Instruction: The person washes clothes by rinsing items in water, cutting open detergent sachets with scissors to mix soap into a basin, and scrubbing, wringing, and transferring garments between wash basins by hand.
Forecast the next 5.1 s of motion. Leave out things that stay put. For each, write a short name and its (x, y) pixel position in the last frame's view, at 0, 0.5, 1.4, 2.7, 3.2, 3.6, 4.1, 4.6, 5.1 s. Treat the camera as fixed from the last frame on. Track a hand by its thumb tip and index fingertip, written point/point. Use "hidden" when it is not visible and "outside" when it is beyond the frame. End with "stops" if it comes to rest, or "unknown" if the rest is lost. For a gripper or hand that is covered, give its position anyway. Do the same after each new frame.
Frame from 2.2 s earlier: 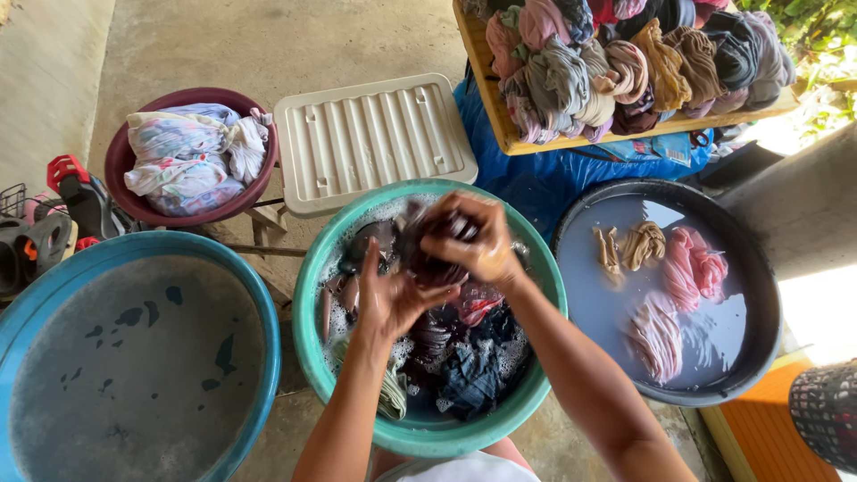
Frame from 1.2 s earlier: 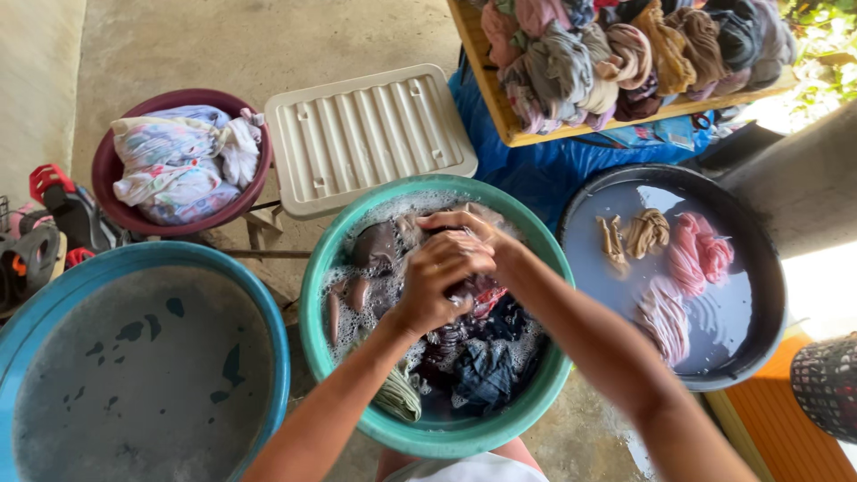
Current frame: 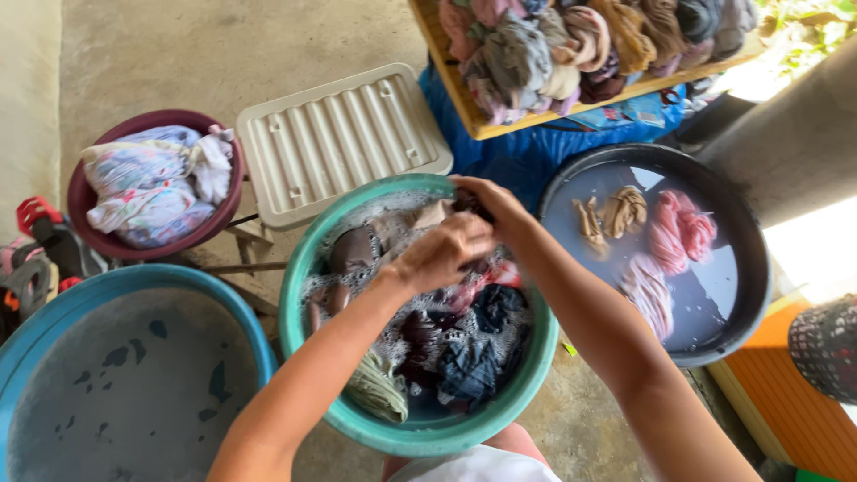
small dark maroon garment: (471, 214) (600, 241) (571, 274) stops
large dark brown garment: (354, 249) (354, 249) (419, 299) (412, 247) (424, 257) (416, 260) (432, 281) (427, 270) (402, 239)
left hand: (472, 258)/(492, 245) (536, 213)/(522, 209) (427, 346)/(409, 314) (373, 231)/(351, 231) (376, 247)/(358, 237) (412, 310)/(388, 282) (404, 314)/(400, 309) (419, 254)/(406, 256) (376, 206)/(370, 214)
right hand: (456, 179)/(453, 193) (650, 228)/(629, 233) (459, 321)/(449, 307) (467, 223)/(471, 207) (474, 233)/(479, 205) (445, 287)/(449, 259) (446, 306)/(463, 287) (451, 307)/(446, 246) (446, 257)/(442, 234)

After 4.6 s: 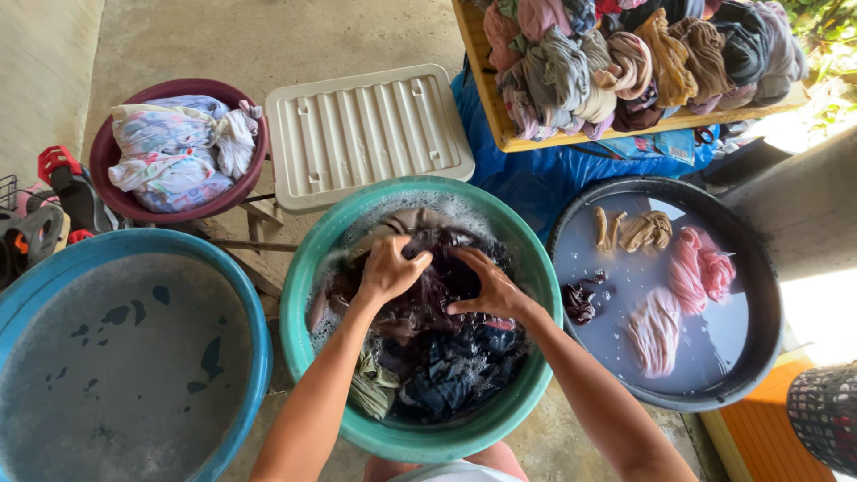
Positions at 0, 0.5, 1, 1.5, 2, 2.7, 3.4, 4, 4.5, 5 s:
large dark brown garment: (431, 274) (411, 240) (435, 216) (398, 213) (407, 223) (411, 236) (433, 244) (453, 279) (422, 265) (465, 240)
left hand: (425, 257)/(413, 257) (390, 205)/(383, 212) (384, 291)/(361, 240) (362, 225)/(371, 207) (375, 215)/(391, 204) (358, 246)/(409, 240) (403, 219)/(401, 214) (486, 306)/(485, 285) (472, 305)/(472, 297) (489, 307)/(502, 305)
right hand: (450, 315)/(454, 252) (452, 264)/(452, 240) (501, 216)/(478, 174) (457, 206)/(447, 190) (474, 232)/(425, 220) (415, 217)/(416, 196) (492, 213)/(449, 209) (432, 247)/(412, 250) (389, 253)/(394, 242) (437, 221)/(438, 222)

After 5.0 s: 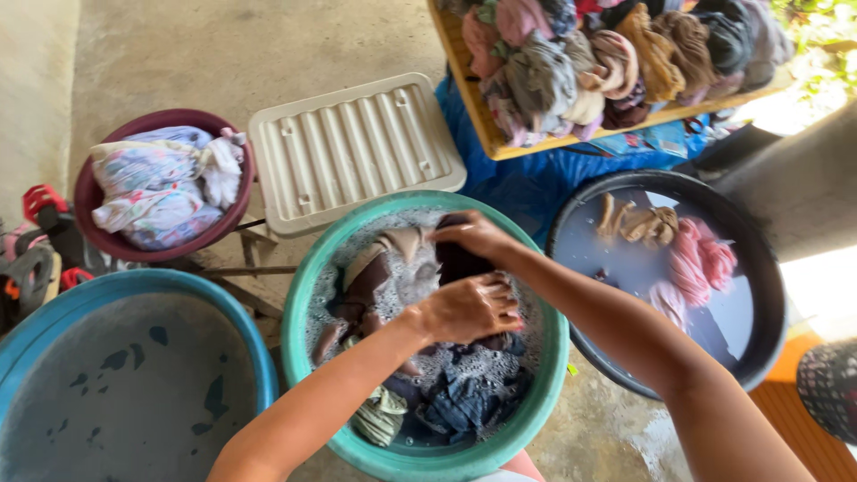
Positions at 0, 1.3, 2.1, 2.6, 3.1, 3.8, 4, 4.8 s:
large dark brown garment: (465, 257) (649, 271) stops
beige garment: (402, 250) (402, 250) (428, 293) (438, 260) (379, 212) (414, 260) (408, 271) (433, 267)
left hand: (496, 323)/(508, 320) (447, 250)/(447, 252) (442, 345)/(417, 299) (431, 202)/(443, 215) (327, 144)/(340, 145) (373, 238)/(400, 238) (375, 237)/(406, 228) (373, 272)/(396, 276)
right hand: (435, 238)/(436, 239) (555, 247)/(555, 244) (442, 291)/(441, 297) (470, 291)/(461, 229) (416, 257)/(416, 248) (402, 297)/(409, 230) (424, 275)/(429, 220) (476, 232)/(451, 214)

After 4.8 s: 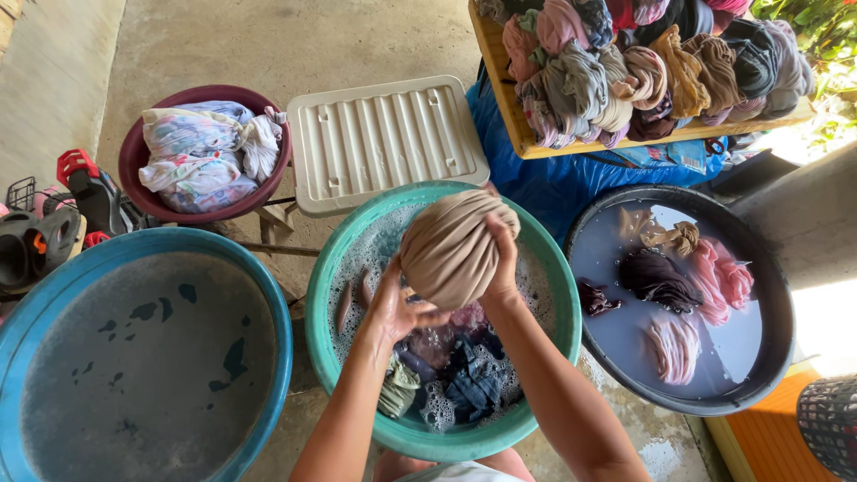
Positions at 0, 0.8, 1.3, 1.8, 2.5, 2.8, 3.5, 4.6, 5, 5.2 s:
large dark brown garment: (657, 278) (657, 278) (657, 278) (657, 278) (657, 278) (657, 278) (657, 278) (625, 256) (603, 253) (611, 249)
beige garment: (453, 248) (439, 249) (446, 269) (425, 273) (584, 220) (622, 219) (612, 237) (579, 256) (573, 251) (583, 280)
left hand: (395, 247)/(414, 257) (446, 247)/(436, 236) (486, 305)/(492, 296) (462, 288)/(463, 278) (548, 206)/(533, 203) (546, 235)/(543, 241) (435, 253)/(432, 255) (569, 268)/(577, 256) (565, 282)/(560, 272) (586, 281)/(576, 267)
right hand: (499, 214)/(474, 199) (456, 222)/(428, 231) (410, 256)/(414, 257) (394, 252)/(403, 258) (637, 183)/(604, 197) (716, 185)/(681, 193) (573, 248)/(566, 233) (631, 284)/(646, 259) (625, 296)/(623, 288) (634, 289)/(632, 268)

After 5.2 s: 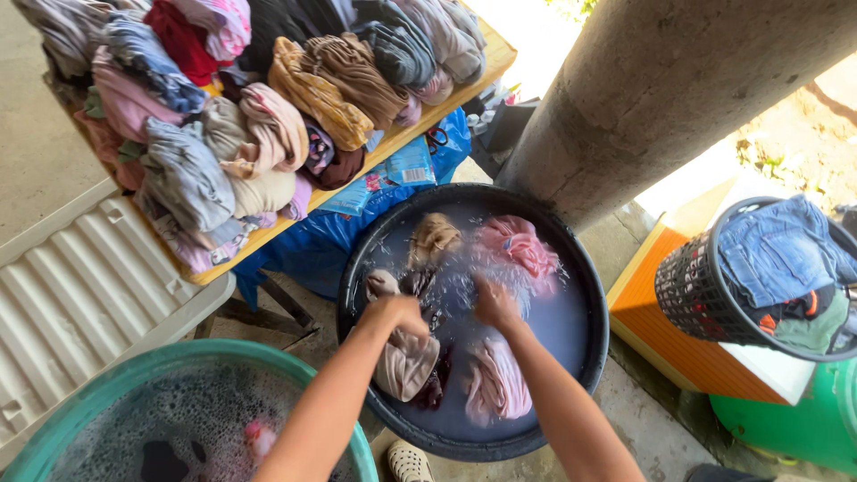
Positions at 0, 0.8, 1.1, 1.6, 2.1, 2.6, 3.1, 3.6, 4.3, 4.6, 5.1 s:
large dark brown garment: (428, 285) (489, 292) (489, 300) (479, 300) (471, 300) stops
red and pink patterned cloth: (260, 436) (260, 436) (260, 436) (260, 436) (260, 436) (260, 436) (260, 436) (260, 436) outside (198, 457) outside
pale pink garment: (497, 380) (497, 380) (497, 380) (513, 388) (505, 377) (474, 328) (481, 366) stops
bright pink garment: (517, 253) (517, 253) (517, 253) (517, 253) (517, 253) (526, 302) (539, 365) stops
left hand: (414, 340)/(405, 321) (406, 296)/(405, 292) (410, 304)/(408, 292) (497, 400)/(515, 375) (496, 382)/(496, 339) (451, 302)/(435, 297) (383, 302)/(378, 293) (217, 474)/(219, 463) outside/(185, 461) (181, 477)/(165, 471) outside
right hand: (481, 301)/(472, 277) (517, 297)/(524, 255) (503, 291)/(518, 296) (497, 305)/(514, 295) (519, 338)/(529, 318) (512, 347)/(527, 367) (432, 336)/(440, 332) (285, 456)/(276, 436) outside/(206, 443) (223, 423)/(217, 407) (225, 427)/(185, 444)

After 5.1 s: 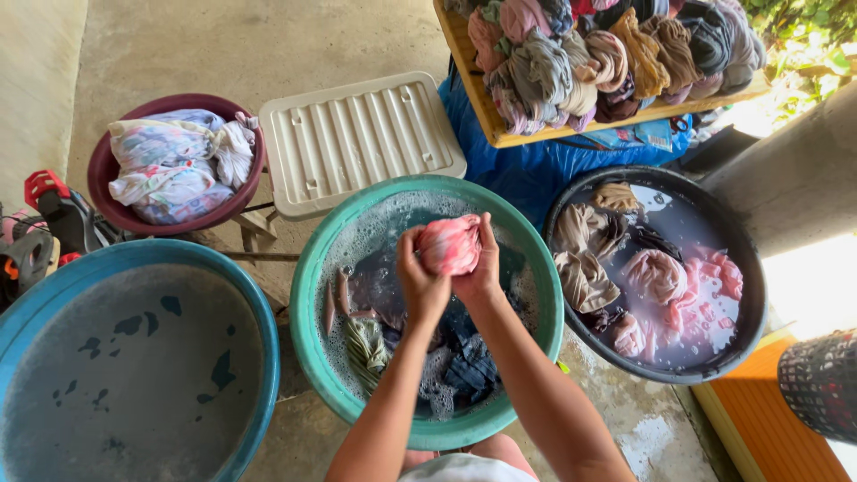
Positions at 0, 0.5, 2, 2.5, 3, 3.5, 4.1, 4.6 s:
red and pink patterned cloth: (449, 245) (425, 264) (512, 226) (673, 252) (683, 207) (671, 232) stops
navy blue garment: (469, 368) (469, 368) (469, 368) (469, 368) (469, 368) (469, 368) (467, 366) (451, 299)
left hand: (448, 247)/(430, 231) (406, 243)/(424, 236) (501, 219)/(471, 203) (575, 247)/(557, 229) (558, 235)/(540, 220) (534, 225)/(523, 213) (406, 333)/(401, 315) (459, 311)/(440, 284)
right hand: (491, 217)/(457, 217) (405, 264)/(420, 263) (533, 231)/(530, 219) (688, 225)/(689, 237) (741, 176)/(745, 168) (637, 191)/(635, 187) (455, 362)/(429, 324) (446, 271)/(434, 257)

